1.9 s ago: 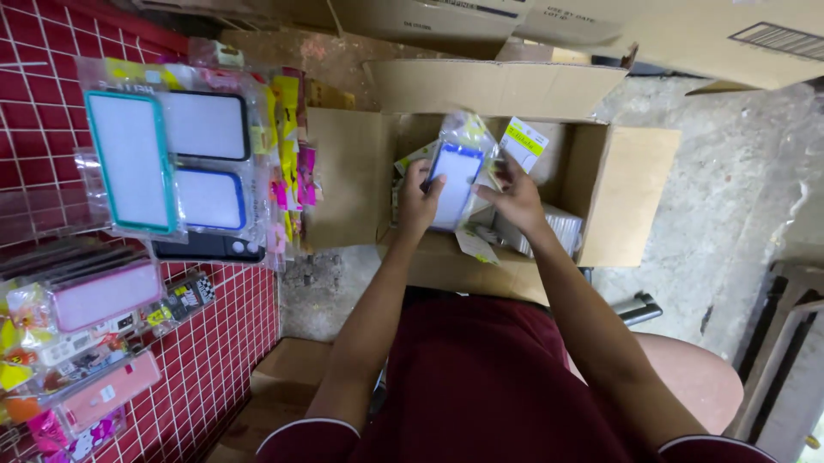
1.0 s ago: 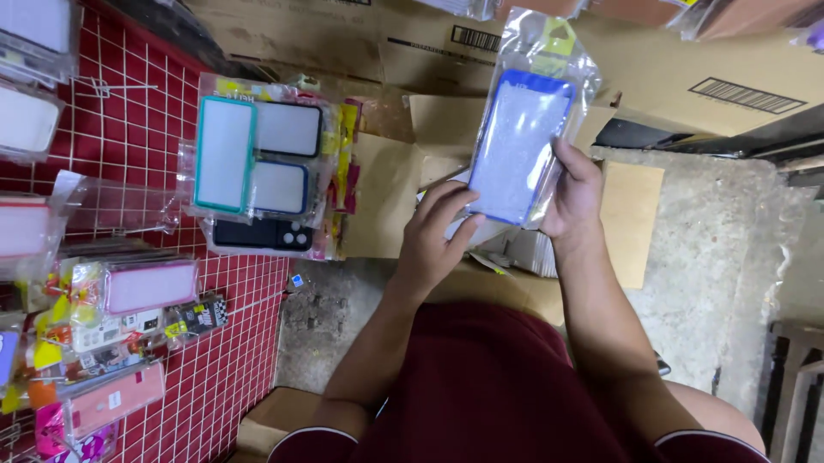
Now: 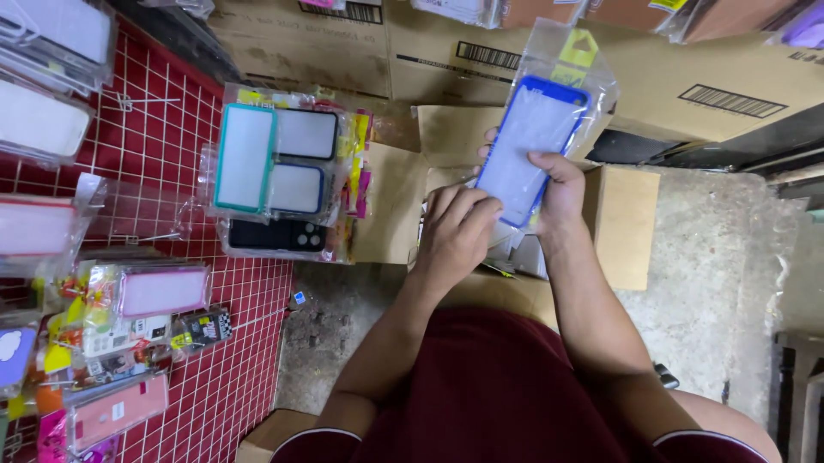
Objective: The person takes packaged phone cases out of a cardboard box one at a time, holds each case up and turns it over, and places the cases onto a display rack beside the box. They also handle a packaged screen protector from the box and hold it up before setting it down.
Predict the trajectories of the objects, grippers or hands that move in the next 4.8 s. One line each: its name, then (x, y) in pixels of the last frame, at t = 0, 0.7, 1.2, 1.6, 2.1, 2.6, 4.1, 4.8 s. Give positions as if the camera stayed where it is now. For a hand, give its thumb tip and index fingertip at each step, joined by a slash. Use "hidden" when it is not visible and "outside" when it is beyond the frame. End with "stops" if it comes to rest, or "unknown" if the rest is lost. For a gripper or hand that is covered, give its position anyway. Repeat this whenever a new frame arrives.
blue-rimmed phone case with plastic sleeve: (530, 150) (519, 150) (512, 146) (518, 139) (525, 140) (485, 186) (412, 152) (301, 161)
left hand: (498, 216)/(500, 206) (489, 224)/(487, 214) (491, 224)/(494, 218) (486, 246)/(494, 233) (471, 199)/(474, 194) (442, 224)/(432, 206) (374, 200)/(357, 188) (283, 210)/(251, 212)
right hand: (540, 157)/(504, 125) (532, 136)/(488, 132) (526, 131)/(490, 126) (579, 114)/(507, 97) (590, 144)/(511, 97) (629, 85)/(608, 56) (457, 111)/(460, 84) (320, 116)/(312, 101)

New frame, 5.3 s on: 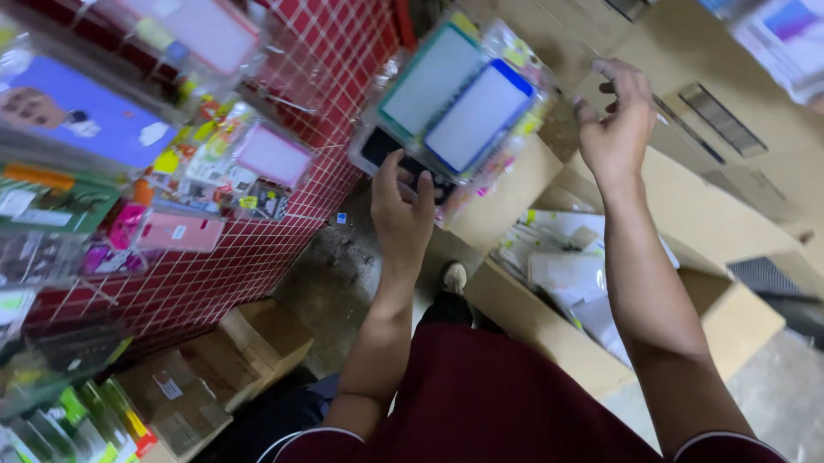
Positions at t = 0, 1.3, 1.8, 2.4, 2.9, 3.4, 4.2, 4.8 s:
clear white-rimmed phone case with plastic sleeve: hidden (596, 274) (702, 268) (783, 278) (796, 275) (768, 269) (707, 260) (659, 253)
left hand: (426, 172)/(399, 150) (577, 267)/(576, 257) (671, 266)/(673, 247) (688, 326)/(709, 319) (669, 315)/(687, 305) (653, 278)/(655, 271) (614, 268)/(615, 259) (598, 252)/(595, 238)
right hand: (580, 104)/(595, 67) (650, 293)/(674, 276) (722, 266)/(700, 241) outside/(762, 223) outside/(807, 220) outside/(798, 218) outside outside

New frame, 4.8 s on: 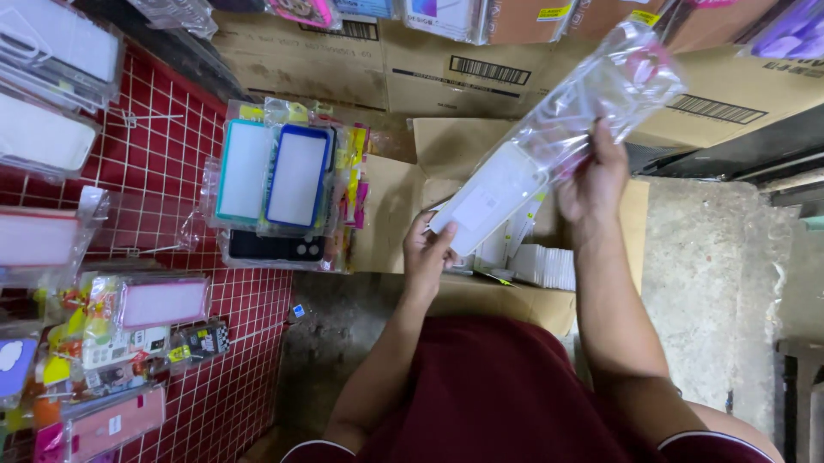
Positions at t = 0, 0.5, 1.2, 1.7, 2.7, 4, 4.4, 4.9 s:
clear white-rimmed phone case with plastic sleeve: (491, 199) (505, 175) (529, 161) (398, 162) (293, 117) (265, 155) stops
white cable package with yellow-green stripe: (535, 193) (535, 193) (535, 193) (535, 193) (535, 193) (535, 214) (544, 211) (502, 218)
left hand: (451, 225)/(447, 215) (452, 208)/(457, 195) (477, 207)/(469, 187) (338, 186)/(333, 173) (254, 107)/(244, 99) (500, 217)/(499, 197) (497, 229)/(503, 216) (469, 239)/(460, 228)
right hand: (600, 121)/(583, 100) (576, 149)/(558, 120) (561, 160)/(540, 139) (458, 158)/(453, 137) (330, 139)/(345, 93) (546, 210)/(542, 202) (556, 214)/(564, 213) (518, 217)/(516, 216)

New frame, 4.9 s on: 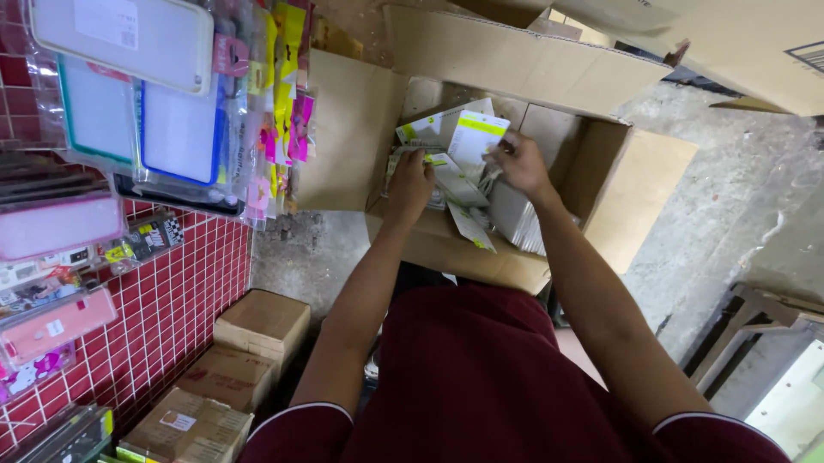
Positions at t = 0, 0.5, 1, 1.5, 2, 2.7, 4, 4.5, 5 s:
white cable package with yellow-green stripe: (472, 145) (465, 124) (465, 124) (465, 124) (465, 124) (465, 124) (465, 124) (465, 124) hidden
stack of white and green screen protector packs: (511, 213) (511, 213) (511, 213) (511, 213) (511, 213) (499, 205) (525, 179) (558, 163) (438, 117)
white and green screen protector pack: hidden hidden hidden hidden hidden hidden (530, 164) (561, 148) (443, 103)
left hand: (431, 165)/(423, 150) (426, 176)/(413, 148) (412, 195)/(402, 175) (410, 194)/(406, 181) (410, 196)/(407, 183) (429, 205)/(431, 187) (442, 196)/(434, 175) (527, 181)/(538, 134) (440, 136)/(411, 72)
right hand: (492, 147)/(490, 144) (507, 213)/(521, 198) (510, 240)/(502, 194) (505, 237)/(498, 201) (507, 238)/(499, 194) (521, 231)/(505, 192) (550, 181)/(552, 157) (588, 147)/(576, 138) (494, 112)/(473, 72)

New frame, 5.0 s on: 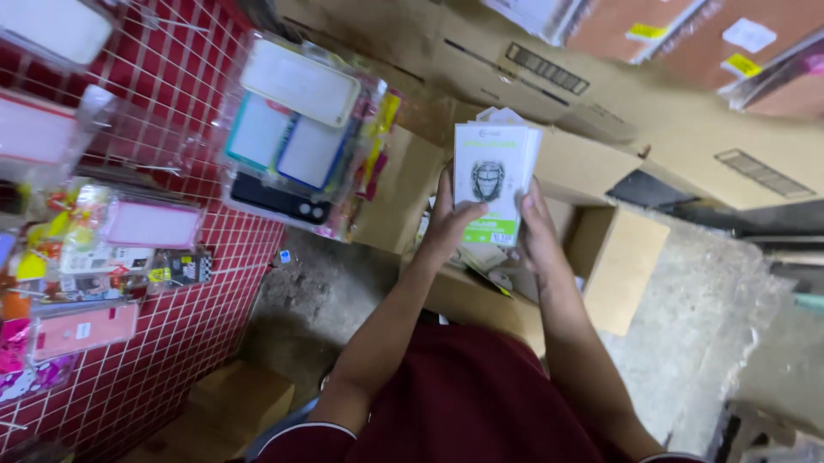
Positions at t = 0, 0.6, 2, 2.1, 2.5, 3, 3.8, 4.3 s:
stack of white and green screen protector packs: (500, 183) (460, 167) (439, 195) (429, 197) (398, 200) (380, 188) (361, 188) (327, 175)
white and green screen protector pack: (489, 184) (450, 165) (412, 196) (401, 199) (370, 200) (249, 173) (216, 156) (143, 125)
white and green screen protector pack: hidden hidden hidden hidden hidden (381, 184) (365, 185) (335, 173)
left hand: (485, 207)/(468, 159) (440, 197)/(393, 133) (382, 229)/(367, 182) (365, 235)/(348, 188) (332, 215)/(317, 182) (230, 205)/(206, 184) (203, 192)/(178, 175) (125, 157)/(106, 139)
right hand: (530, 194)/(512, 167) (501, 200)/(457, 171) (462, 223)/(437, 178) (455, 220)/(435, 176) (418, 220)/(411, 181) (402, 213)/(395, 163) (386, 213)/(383, 161) (346, 199)/(355, 145)

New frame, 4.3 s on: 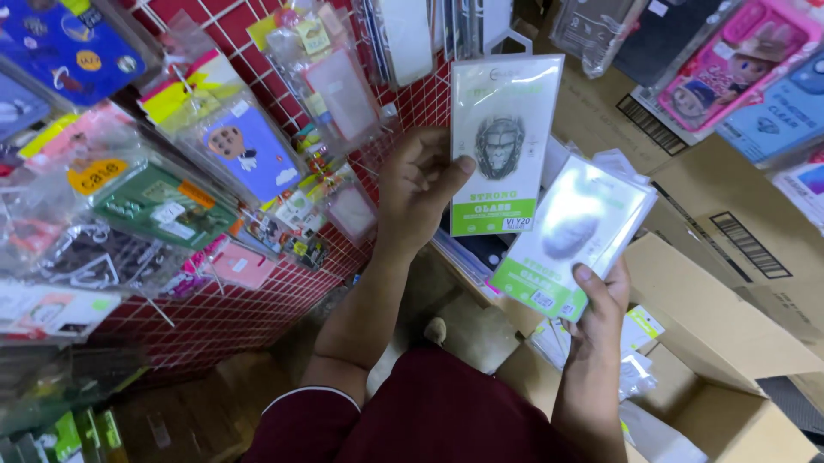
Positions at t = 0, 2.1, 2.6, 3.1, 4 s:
stack of white and green screen protector packs: (573, 238) hidden hidden (609, 213) (590, 217)
white and green screen protector pack: (500, 145) outside outside outside outside
white and green screen protector pack: (569, 237) hidden hidden (605, 213) (569, 210)
left hand: (468, 161)/(459, 141) outside outside (467, 82)/(461, 57) (554, 200)/(549, 195)

